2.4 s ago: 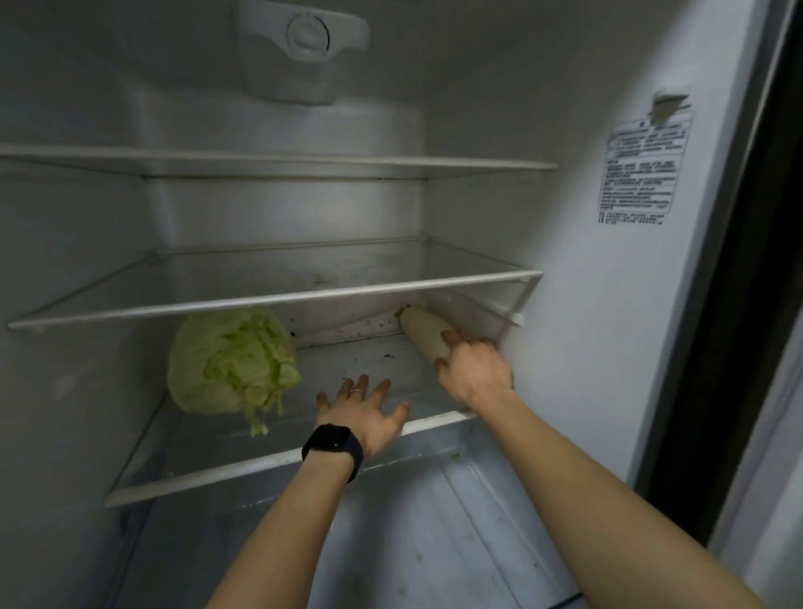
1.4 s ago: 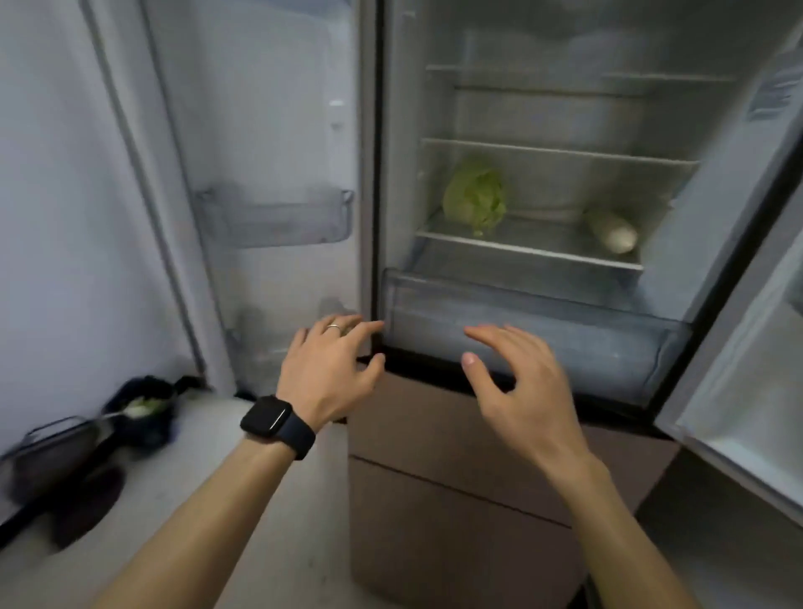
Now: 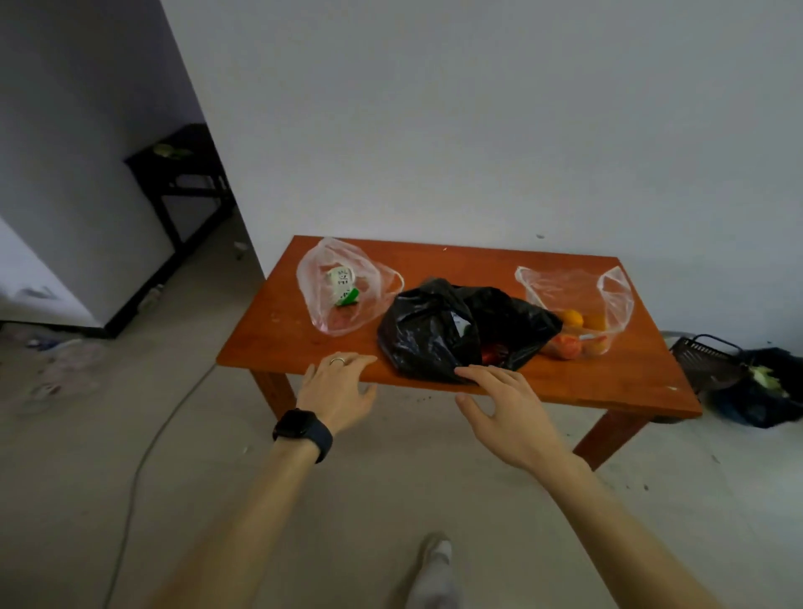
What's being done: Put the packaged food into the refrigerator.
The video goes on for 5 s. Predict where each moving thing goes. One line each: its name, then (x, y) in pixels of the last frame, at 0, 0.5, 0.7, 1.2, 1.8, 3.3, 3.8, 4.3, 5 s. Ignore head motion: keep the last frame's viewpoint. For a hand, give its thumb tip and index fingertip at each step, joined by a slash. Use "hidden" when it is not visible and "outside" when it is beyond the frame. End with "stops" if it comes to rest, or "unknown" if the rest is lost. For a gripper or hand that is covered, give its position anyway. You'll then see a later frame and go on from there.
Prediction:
white and green food package: (341, 285) (341, 285) (341, 285) (341, 285) (339, 280) (434, 211) outside hidden hidden
translucent pink plastic bag: (344, 289) (344, 289) (348, 285) (346, 309) (344, 306) (314, 277) hidden hidden hidden
left hand: (374, 381)/(374, 354) (336, 290)/(335, 274) (332, 268)/(329, 256) (326, 265)/(337, 254) (306, 284)/(324, 260) (408, 225)/(420, 220) outside unknown
right hand: (460, 393)/(459, 364) (397, 285)/(396, 271) (378, 266)/(378, 254) (346, 266)/(346, 258) (328, 286)/(354, 278) (419, 222)/(454, 197) outside unknown

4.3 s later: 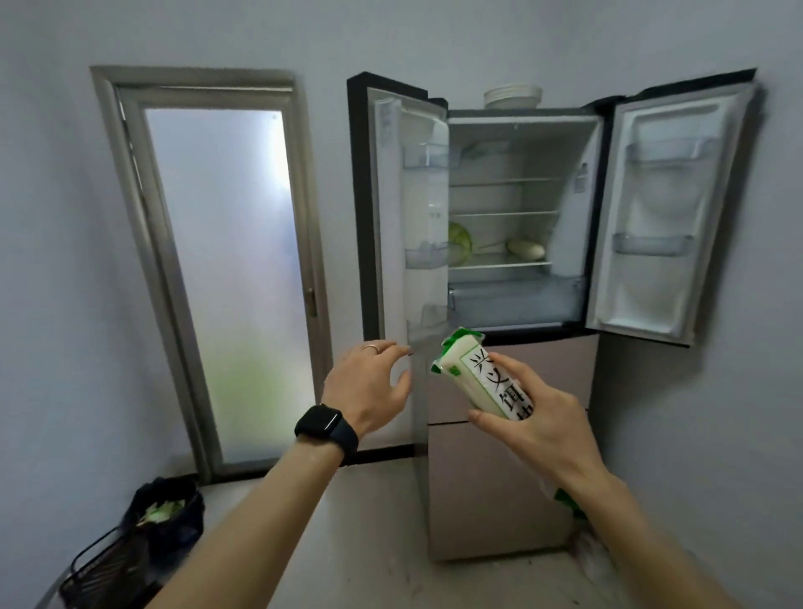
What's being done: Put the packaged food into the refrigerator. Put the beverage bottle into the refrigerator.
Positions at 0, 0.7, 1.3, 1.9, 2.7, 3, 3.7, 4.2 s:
white and green food package: (498, 399) (568, 241) (575, 195) (544, 166) (529, 176) (522, 177) (547, 173) hidden
left hand: (411, 368)/(410, 343) (512, 239)/(514, 226) (531, 213)/(529, 201) (513, 208)/(507, 205) (512, 210)/(508, 210) (513, 209)/(508, 208) (514, 218)/(509, 212) (487, 307)/(477, 296)
right hand: (471, 417)/(489, 351) (550, 247)/(568, 219) (562, 196)/(573, 178) (532, 168)/(546, 159) (523, 168)/(529, 163) (514, 174)/(521, 174) (542, 201)/(537, 195) (513, 292)/(503, 287)

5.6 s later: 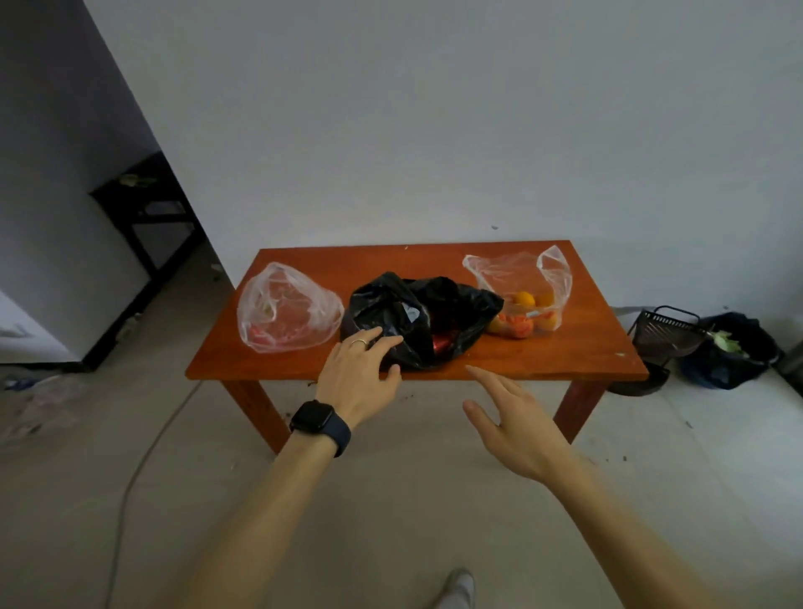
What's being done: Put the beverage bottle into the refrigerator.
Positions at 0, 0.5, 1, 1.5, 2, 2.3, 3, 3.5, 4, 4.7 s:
orange beverage bottle: hidden (427, 286) (419, 305) (433, 313) (431, 308) (416, 287) (376, 242) (405, 162) (556, 124) outside
black plastic bag: (420, 320) (429, 296) (421, 315) (413, 323) (415, 325) (410, 304) (399, 301) (387, 251) (387, 251) hidden
left hand: (395, 363)/(399, 334) (429, 270)/(428, 263) (425, 314)/(409, 303) (439, 323)/(427, 302) (438, 318)/(433, 295) (421, 301)/(419, 278) (386, 257)/(383, 227) (424, 148)/(417, 136) (570, 111)/(580, 118) unknown
right hand: (466, 398)/(469, 359) (450, 294)/(445, 280) (452, 329)/(451, 299) (459, 308)/(459, 297) (460, 305)/(460, 292) (449, 266)/(447, 264) (444, 254)/(442, 255) (423, 188)/(441, 180) (528, 166)/(592, 139) outside

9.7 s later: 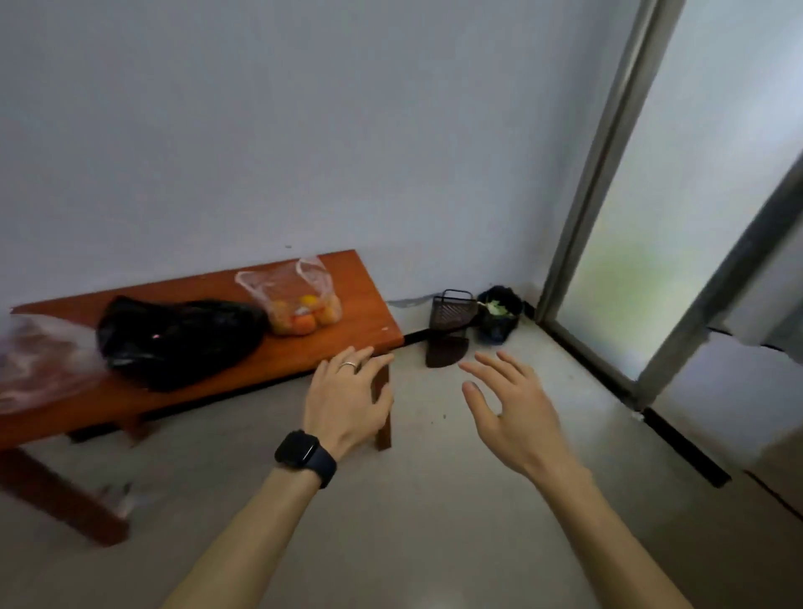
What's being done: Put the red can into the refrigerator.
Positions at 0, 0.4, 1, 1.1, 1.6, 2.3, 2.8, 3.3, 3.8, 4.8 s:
red cola can: hidden hidden hidden hidden (152, 352) (152, 352) (150, 337) (155, 345) (131, 282) (381, 266)
red cola can: hidden hidden hidden hidden (192, 354) (192, 354) (181, 333) (190, 346) (179, 294) (391, 287)
black plastic bag: (179, 340) (179, 340) (179, 340) (179, 340) (184, 335) (193, 357) stops
left hand: (390, 385)/(388, 355) (196, 421)/(196, 397) (150, 323)/(149, 310) (153, 310)/(153, 297) (124, 331)/(123, 333) (115, 344)/(127, 341) (144, 318)/(144, 316) (149, 331)/(147, 325) (127, 268)/(130, 257) (355, 259)/(384, 245)
right hand: (466, 382)/(460, 361) (256, 395)/(254, 376) (194, 325)/(191, 316) (191, 318)/(187, 312) (187, 323)/(193, 306) (193, 306)/(204, 314) (157, 306)/(169, 308) (157, 330)/(188, 321) (140, 269)/(172, 262) (371, 237)/(392, 248)

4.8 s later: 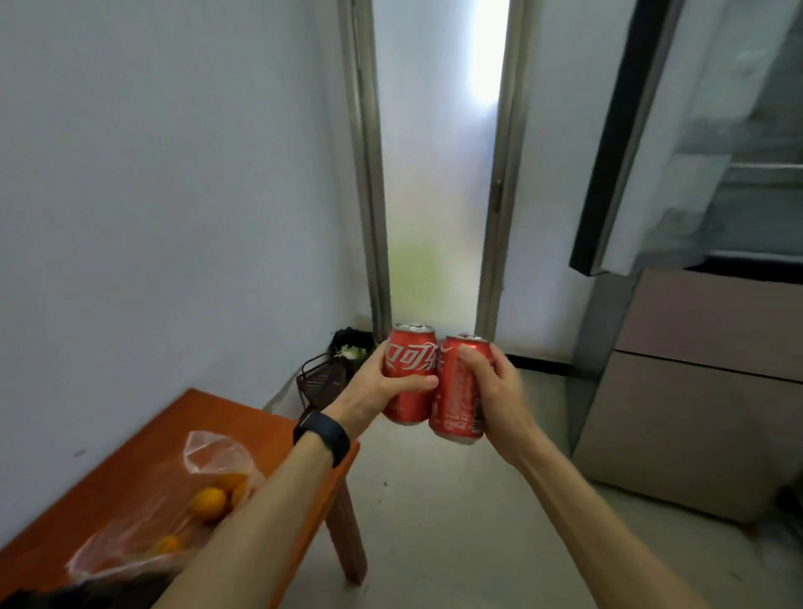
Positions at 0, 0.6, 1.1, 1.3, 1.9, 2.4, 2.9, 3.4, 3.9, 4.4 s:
red cola can: (409, 374) (674, 255) (701, 194) (689, 205) (670, 236) (669, 232) (677, 222) (670, 226) (676, 223) (717, 209)
red cola can: (460, 388) (755, 264) (761, 183) (739, 192) (709, 226) (695, 221) (700, 216) (688, 218) (695, 215) (745, 201)
left hand: (438, 384)/(422, 348) (719, 260)/(694, 226) (723, 203)/(713, 158) (710, 214)/(689, 177) (697, 231)/(660, 210) (679, 228)/(657, 210) (684, 222)/(660, 205) (662, 222)/(656, 202) (669, 223)/(658, 205) (678, 259)/(655, 241)
right hand: (455, 347)/(453, 346) (746, 242)/(749, 225) (746, 188)/(772, 154) (725, 203)/(747, 171) (706, 224)/(695, 211) (697, 220)/(683, 199) (693, 223)/(686, 203) (680, 227)/(681, 204) (690, 224)/(692, 206) (724, 253)/(710, 242)

